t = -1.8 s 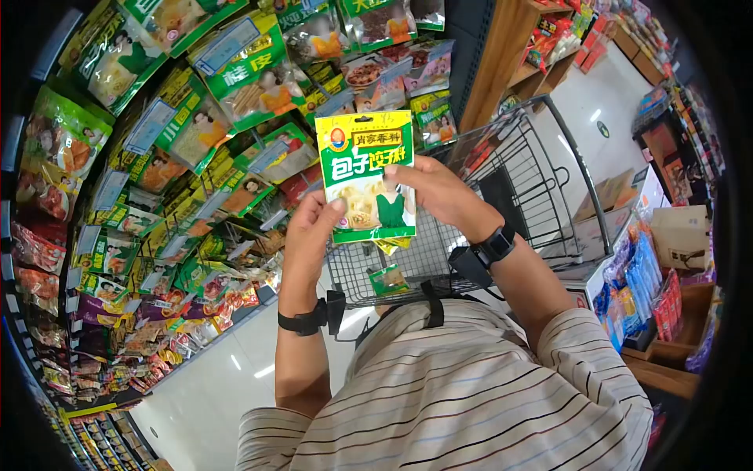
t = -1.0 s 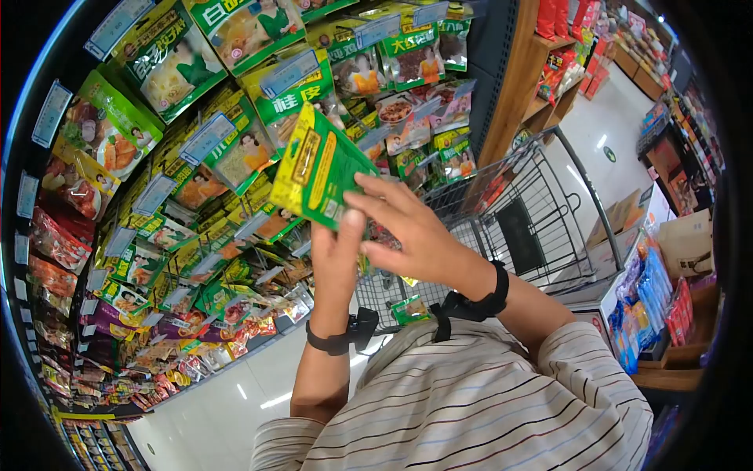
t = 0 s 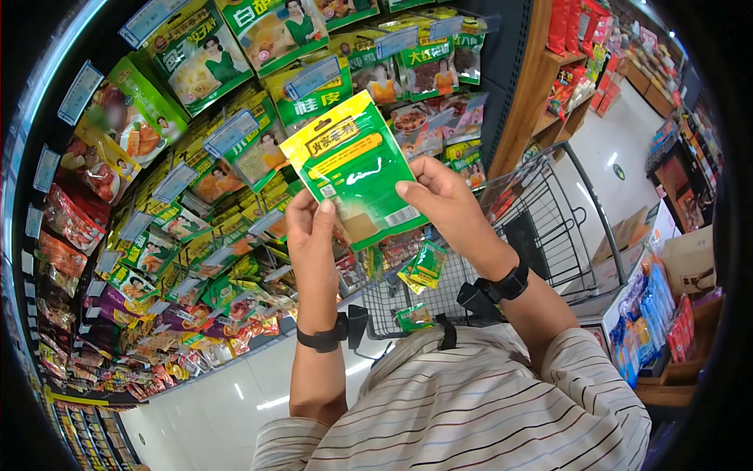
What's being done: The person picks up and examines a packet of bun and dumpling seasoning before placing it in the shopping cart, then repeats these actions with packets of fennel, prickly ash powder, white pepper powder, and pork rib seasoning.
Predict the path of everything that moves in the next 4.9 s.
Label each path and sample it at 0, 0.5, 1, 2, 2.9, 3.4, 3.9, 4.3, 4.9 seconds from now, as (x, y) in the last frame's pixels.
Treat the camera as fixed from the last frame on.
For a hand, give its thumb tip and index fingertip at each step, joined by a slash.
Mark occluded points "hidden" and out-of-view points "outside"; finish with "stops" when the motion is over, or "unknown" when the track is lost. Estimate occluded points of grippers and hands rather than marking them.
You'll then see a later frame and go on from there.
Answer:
green and yellow bun and dumpling seasoning packet: (355, 172) (304, 147) (227, 117) (163, 161) (165, 134) (177, 73) (198, 59) (197, 61) (200, 66)
blue price tag in clear holder: (153, 16) (153, 16) (153, 16) (153, 16) (143, 18) (132, 13) (125, 19) (122, 29) hidden
left hand: (325, 202)/(323, 191) (329, 198)/(317, 171) (205, 150)/(213, 125) (143, 181)/(151, 157) (137, 155)/(147, 133) (147, 91)/(159, 78) (172, 74)/(179, 76) (177, 75)/(170, 78) (339, 237)/(336, 228)
right hand: (400, 185)/(398, 183) (355, 227)/(341, 200) (292, 87)/(285, 47) (376, 45)/(384, 62) outside/(157, 8) outside outside (154, 11)/(177, 20) (417, 144)/(402, 152)

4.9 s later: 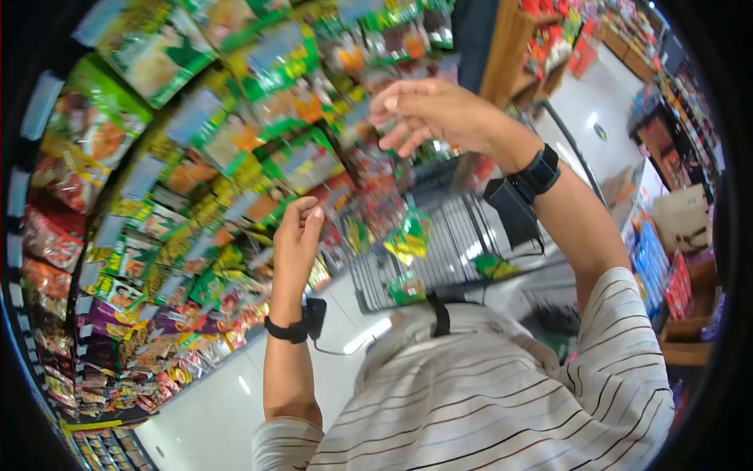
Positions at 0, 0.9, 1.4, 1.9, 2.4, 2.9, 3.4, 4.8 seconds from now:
green and yellow fennel packet: (494, 267) (494, 267) (494, 267) (494, 267) (492, 261) (493, 257) (486, 214) (392, 161)
left hand: (318, 210)/(314, 202) (369, 233)/(355, 230) (399, 231)/(392, 231) (482, 257)/(480, 255) (489, 267)/(486, 272) (486, 263)/(484, 265) (476, 209)/(473, 211) (387, 194)/(371, 177)
right hand: (391, 100)/(376, 111) (472, 193)/(464, 198) (501, 185)/(493, 189) (520, 191)/(512, 194) (529, 196)/(520, 199) (526, 199)/(517, 201) (524, 199)/(519, 201) (422, 175)/(409, 163)

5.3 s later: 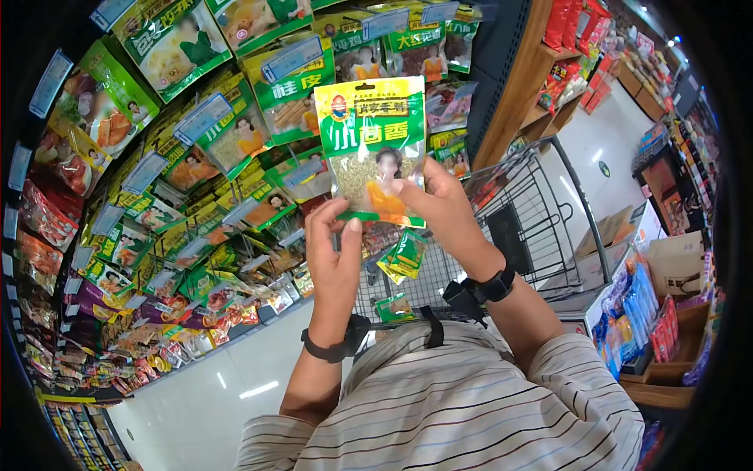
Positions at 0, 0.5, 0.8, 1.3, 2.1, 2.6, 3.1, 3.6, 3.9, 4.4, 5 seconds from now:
green and yellow fennel packet: (373, 153) (352, 143) (362, 154) (375, 166) (371, 155) (335, 186) (338, 186) (339, 186) (339, 193) (345, 172) (265, 222)
left hand: (355, 222)/(341, 203) (318, 211)/(297, 189) (336, 223)/(307, 194) (351, 237)/(318, 206) (377, 239)/(346, 205) (337, 231)/(335, 209) (342, 230)/(331, 207) (343, 232)/(332, 207) (340, 237)/(331, 212) (312, 250)/(294, 225) (258, 250)/(255, 231)
right hand: (399, 184)/(391, 167) (394, 164)/(376, 149) (405, 174)/(384, 157) (423, 191)/(401, 169) (415, 207)/(400, 184) (424, 183)/(420, 159) (395, 199)/(388, 197) (389, 207)/(375, 189) (386, 214)/(372, 190) (383, 204)/(381, 194) (317, 218)/(310, 185)

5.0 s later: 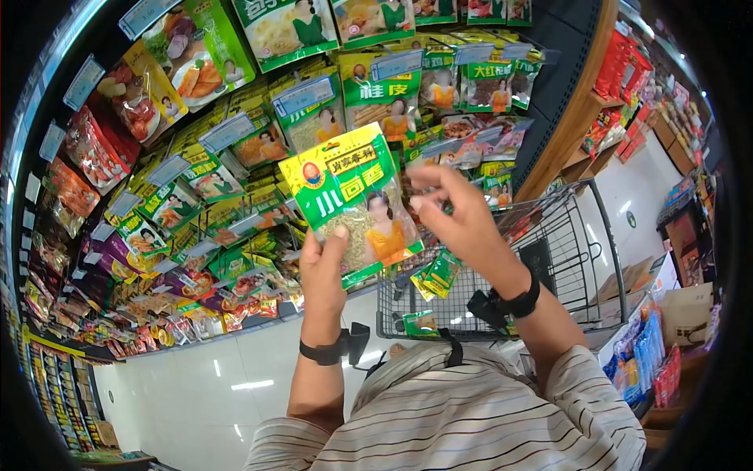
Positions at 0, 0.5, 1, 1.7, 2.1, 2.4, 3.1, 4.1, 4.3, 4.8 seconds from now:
green and yellow fennel packet: (352, 205) (338, 209) (301, 211) (306, 194) (317, 156) (316, 147) (316, 133) (314, 118) stops
blue price tag in clear holder: (302, 97) (302, 97) (302, 97) (295, 82) (294, 79) (294, 79) (301, 87) (304, 95) stops
left hand: (340, 229)/(338, 211) (329, 231)/(325, 210) (296, 235)/(289, 216) (297, 213)/(297, 197) (308, 170)/(307, 154) (308, 159)/(306, 146) (307, 143)/(307, 135) (299, 142)/(292, 147) (336, 187)/(318, 178) (433, 276)/(425, 273)
right hand: (415, 206)/(412, 176) (371, 184)/(361, 174) (351, 123)/(350, 110) (327, 56)/(320, 57) (325, 56)/(320, 61) (329, 61)/(321, 62) (332, 67)/(323, 69) (455, 159)/(443, 156) (488, 177)/(477, 175) (499, 278)/(497, 282)

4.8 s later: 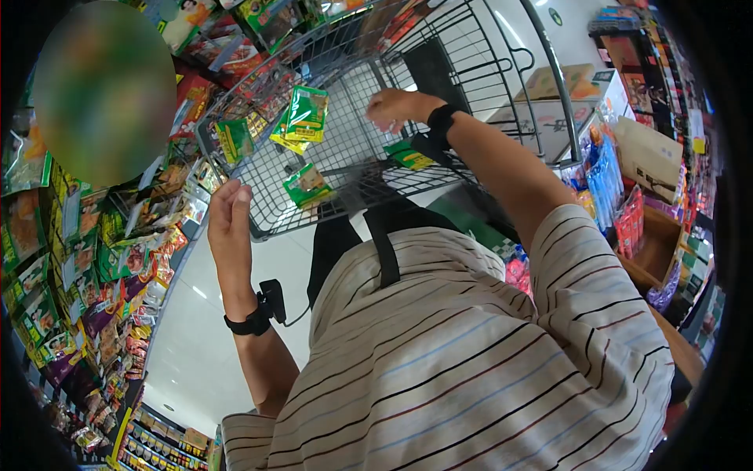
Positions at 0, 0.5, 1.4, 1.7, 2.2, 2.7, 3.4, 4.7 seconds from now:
green and yellow fennel packet: (409, 154) (402, 154) (401, 151) (409, 152) (347, 122) (202, 136) (144, 170) (66, 218)
left hand: (242, 192)/(238, 182) (286, 176)/(280, 176) (303, 178)/(296, 179) (308, 174)/(302, 174) (324, 141)/(313, 95) (174, 167)/(181, 142) (129, 214)/(131, 187) (93, 270)/(86, 231)
right hand: (369, 117)/(371, 119) (403, 158)/(408, 152) (411, 162)/(417, 160) (407, 139)/(410, 139) (353, 112)/(356, 108) (260, 39)/(239, 74) (173, 167)/(170, 157) (105, 271)/(93, 230)

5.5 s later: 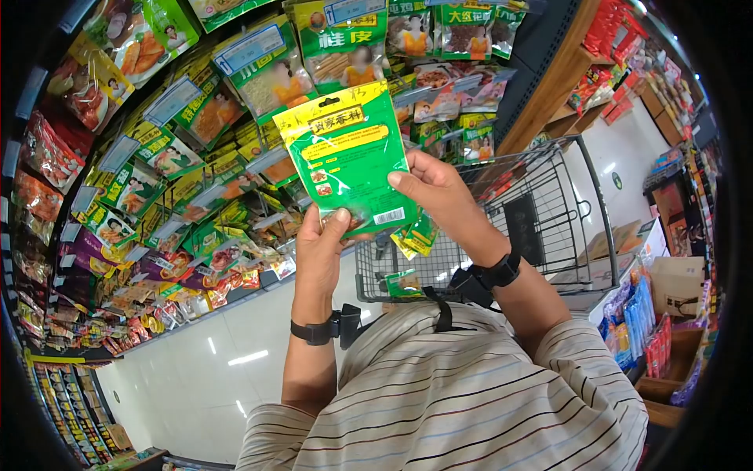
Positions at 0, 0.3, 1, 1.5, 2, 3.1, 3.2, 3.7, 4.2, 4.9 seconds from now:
green and yellow fennel packet: (349, 161) (349, 165) (338, 149) (331, 149) (298, 167) (262, 136) (260, 124) (263, 98) (264, 84) (295, 78)
blue price tag in clear holder: (249, 49) (249, 49) (249, 49) (249, 49) (249, 49) (240, 37) (238, 32) (240, 33) (249, 42) (248, 49)
left hand: (344, 209)/(342, 192) (341, 213)/(339, 198) (351, 213)/(336, 199) (317, 207)/(288, 184) (289, 186)/(281, 165) (255, 149)/(252, 137) (255, 136)/(252, 123) (256, 108)/(253, 97) (254, 94)/(251, 91) (359, 224)/(357, 219)
right hand: (395, 174)/(389, 176) (396, 180)/(389, 180) (371, 190)/(368, 152) (354, 155)/(341, 161) (321, 165)/(319, 171) (276, 1)/(268, 4) outside/(266, 3) (271, 1)/(265, 4) (282, 11)/(275, 16) (472, 138)/(459, 144)

